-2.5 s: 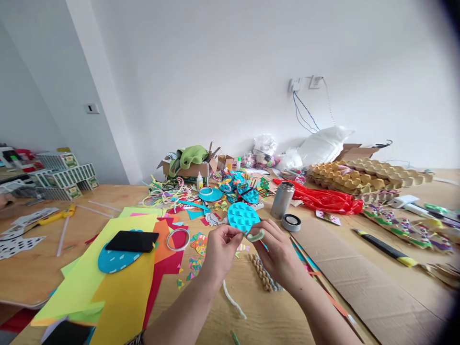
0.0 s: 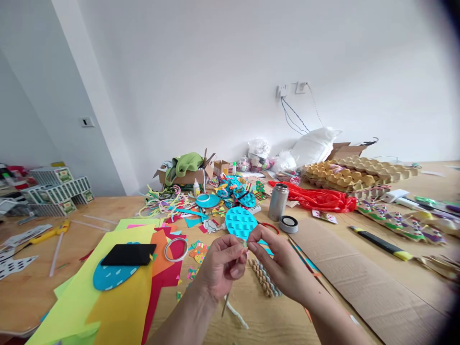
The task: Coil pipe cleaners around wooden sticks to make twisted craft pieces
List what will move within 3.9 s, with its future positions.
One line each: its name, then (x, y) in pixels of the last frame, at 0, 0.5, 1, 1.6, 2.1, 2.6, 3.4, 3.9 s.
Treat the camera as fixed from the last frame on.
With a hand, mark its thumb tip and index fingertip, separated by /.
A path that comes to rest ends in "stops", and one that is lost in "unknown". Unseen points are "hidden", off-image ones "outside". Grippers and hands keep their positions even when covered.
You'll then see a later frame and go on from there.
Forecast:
green pipe cleaner: (262, 243) hidden hidden hidden hidden hidden (262, 281) (265, 281)
thin wooden stick: (227, 299) (224, 306) (239, 286) (269, 283) (253, 258) (255, 248) (259, 231) (278, 229)
left hand: (245, 246)/(239, 253) (239, 234)/(235, 247) (239, 234)/(240, 233) (249, 244)/(251, 245) (247, 247)/(245, 255) (239, 235)/(238, 247) (237, 243)/(242, 247) (235, 244)/(241, 251)
right hand: (250, 243)/(251, 251) (245, 242)/(247, 253) (241, 243)/(238, 251) (252, 249)/(251, 262) (251, 247)/(249, 251) (242, 249)/(242, 258) (245, 241)/(243, 246) (240, 242)/(238, 246)

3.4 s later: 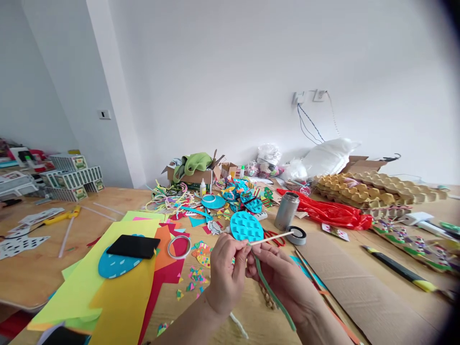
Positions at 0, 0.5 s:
thin wooden stick: (270, 239) (291, 240)

